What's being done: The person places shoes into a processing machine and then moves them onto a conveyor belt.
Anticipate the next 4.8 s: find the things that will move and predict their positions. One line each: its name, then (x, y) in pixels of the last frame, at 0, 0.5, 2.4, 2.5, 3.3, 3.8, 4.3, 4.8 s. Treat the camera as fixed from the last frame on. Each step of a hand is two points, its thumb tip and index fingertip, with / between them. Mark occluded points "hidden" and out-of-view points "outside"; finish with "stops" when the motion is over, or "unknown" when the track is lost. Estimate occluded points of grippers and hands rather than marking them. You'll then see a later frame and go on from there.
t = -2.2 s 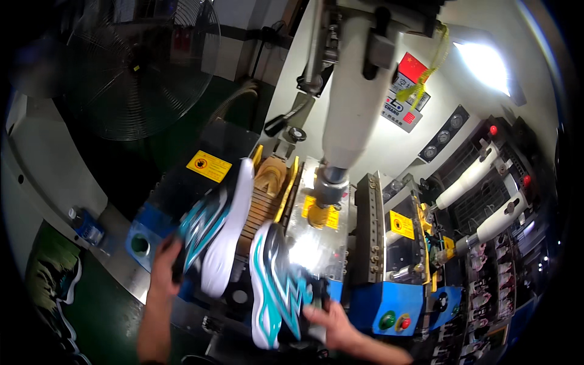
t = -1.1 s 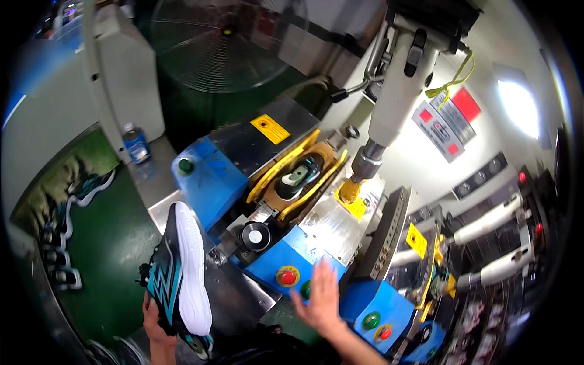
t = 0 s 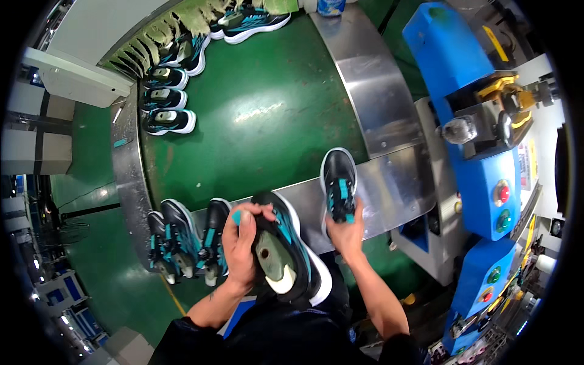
black and teal sneaker: (285, 251) (313, 254) hidden hidden hidden hidden hidden hidden
black and teal sneaker: (339, 190) (372, 289) hidden hidden hidden hidden hidden hidden
black and teal sneaker: (169, 121) (169, 121) (159, 129) (159, 125) (323, 250) (474, 340) (466, 351) (513, 291)
black and teal sneaker: hidden hidden hidden hidden (504, 268) (504, 268) (507, 265) (466, 307)
left hand: (251, 216)/(263, 209) (291, 197)/(307, 200) (206, 174)/(204, 161) (204, 170)/(202, 158) (321, 237)/(335, 172) (480, 311)/(494, 281) (509, 266)/(515, 249) (450, 320)/(452, 282)
right hand: (332, 218)/(364, 200) (348, 310)/(363, 295) (180, 144)/(177, 116) (178, 139)/(176, 113) (315, 310)/(370, 249) (444, 354)/(448, 342) (437, 360)/(441, 351) (510, 279)/(506, 275)

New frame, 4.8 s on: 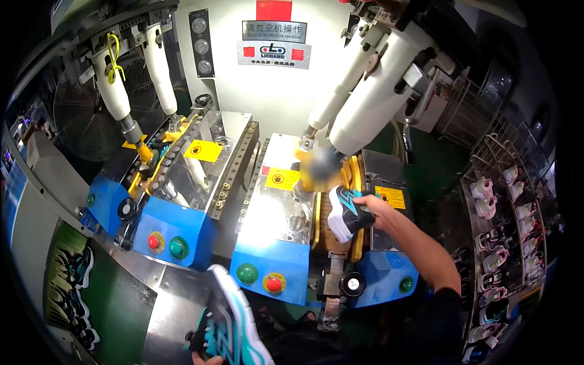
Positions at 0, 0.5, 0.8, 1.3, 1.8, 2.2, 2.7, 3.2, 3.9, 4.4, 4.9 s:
black and teal sneaker: (169, 139) (169, 139) (169, 139) (169, 139) (169, 139) (169, 139) (169, 139) (169, 139) (169, 139) (152, 166) (94, 253)
black and teal sneaker: (349, 212) (334, 199) (316, 202) (316, 202) (316, 202) (316, 202) (316, 202) (316, 202) (316, 202) hidden hidden
black and teal sneaker: (230, 324) (195, 335) (212, 330) (188, 334) (156, 325) (154, 331) stops
black and teal sneaker: (74, 296) (74, 296) (74, 296) (74, 296) (74, 296) (74, 296) (71, 300) (112, 315) (148, 275) (151, 240) (157, 198)
left hand: (221, 344)/(212, 317) (198, 346)/(198, 340) (200, 340)/(202, 334) (178, 342)/(179, 337) (170, 334)/(154, 325) (121, 331)/(113, 324) (115, 345)/(108, 338) (102, 338)/(99, 322) (131, 235)/(125, 224) (146, 167)/(150, 163) (94, 284)/(96, 280)
right hand: (351, 201)/(347, 204) (325, 206)/(346, 193) (313, 226)/(328, 204) (201, 307)/(196, 292) (172, 344)/(169, 339) (112, 318)/(110, 312) (76, 306)/(77, 296) (124, 335)/(130, 326) (164, 309)/(171, 288) (152, 262)/(169, 248) (175, 173)/(182, 159)

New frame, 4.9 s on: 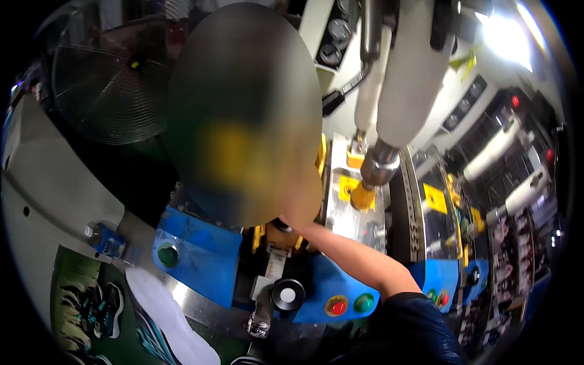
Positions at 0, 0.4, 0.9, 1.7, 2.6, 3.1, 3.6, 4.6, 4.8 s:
black and teal sneaker: (166, 324) (191, 335) outside outside hidden hidden hidden hidden hidden
black and teal sneaker: (329, 244) (301, 205) (364, 242) stops
left hand: (172, 360)/(165, 348) outside/(190, 364) outside unknown
right hand: (291, 191)/(303, 174) (282, 184)/(293, 167) (345, 327)/(349, 297) outside/(300, 364) unknown

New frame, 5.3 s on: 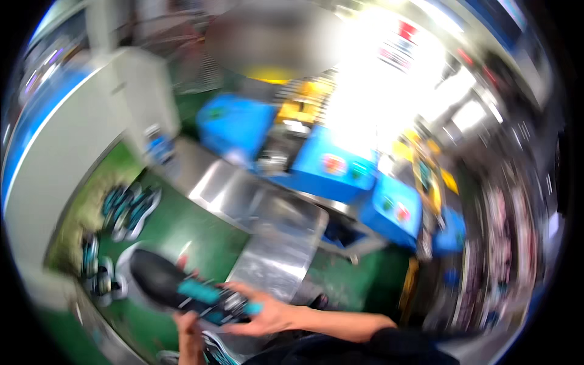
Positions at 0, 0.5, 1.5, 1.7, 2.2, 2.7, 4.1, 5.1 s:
black and teal sneaker: (425, 178) (425, 178) (421, 221) (354, 264) (329, 270) (323, 259) (253, 293) (253, 293)
black and teal sneaker: (187, 287) (431, 241) (442, 185) (426, 172) (421, 170) (437, 171) stops
black and teal sneaker: (141, 212) (141, 212) (141, 212) (141, 212) (141, 212) hidden (139, 214) (355, 256)
left hand: (194, 314)/(184, 273) (417, 249)/(402, 229) (426, 238)/(407, 222) (364, 298)/(343, 288) (327, 287)/(313, 285) (306, 273)/(301, 269) (145, 298)/(138, 284) (304, 237)/(291, 222)
right hand: (236, 326)/(231, 296) (438, 261)/(431, 253) (449, 183)/(443, 185) (425, 170)/(430, 166) (419, 168)/(428, 164) (360, 199)/(362, 180) (152, 216)/(142, 199) (366, 280)/(358, 260)

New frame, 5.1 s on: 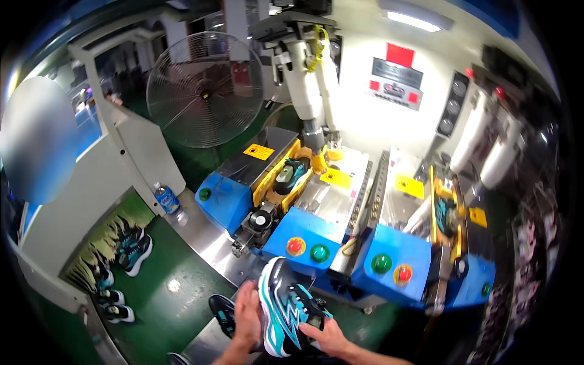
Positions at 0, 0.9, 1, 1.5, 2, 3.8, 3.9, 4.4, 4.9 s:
black and teal sneaker: (290, 175) (232, 201) (212, 230) (197, 256) (220, 273) hidden hidden hidden hidden
black and teal sneaker: (290, 308) (287, 182) (297, 176) (298, 172) (295, 169) hidden hidden hidden hidden
left hand: (256, 291)/(252, 279) (204, 225)/(208, 219) (184, 252)/(187, 251) (194, 294)/(186, 287) (202, 315)/(188, 302) unknown
right hand: (300, 327)/(301, 310) (307, 192)/(307, 198) (309, 175)/(310, 181) (294, 175)/(312, 169) (310, 281)/(320, 251) unknown

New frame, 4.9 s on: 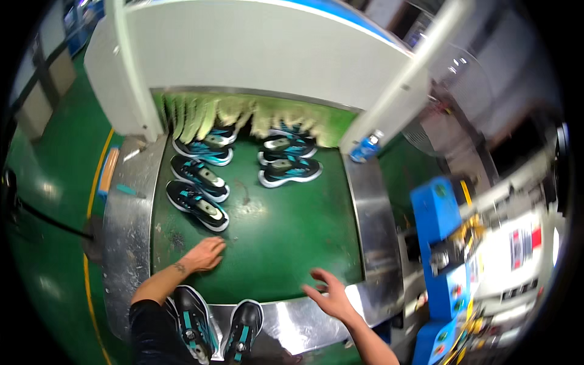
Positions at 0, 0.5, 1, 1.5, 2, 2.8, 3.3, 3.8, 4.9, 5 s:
black and teal sneaker: hidden hidden (458, 331) (458, 331) (451, 325) (383, 340) (380, 335) (379, 326) (346, 283) (346, 283)
black and teal sneaker: (197, 205) (198, 219) (381, 304) outside outside (450, 327) (448, 330) (448, 330) hidden hidden
black and teal sneaker: (290, 171) (290, 171) (290, 171) (290, 171) (290, 171) (290, 171) (290, 171) hidden (286, 162) (278, 166)
left hand: (222, 259)/(225, 245) (203, 256)/(208, 245) (327, 300)/(320, 267) (427, 358)/(433, 339) (453, 329)/(457, 316) (377, 344)/(371, 337) (367, 334)/(359, 328) (365, 335)/(356, 324) (213, 218)/(212, 202) (210, 219)/(208, 203)
right hand: (303, 291)/(311, 275) (213, 237)/(232, 236) (346, 342)/(373, 310) outside outside (448, 327)/(453, 328) (453, 330)/(460, 328) (399, 331)/(409, 322) (294, 167)/(288, 149) (292, 177)/(289, 157)

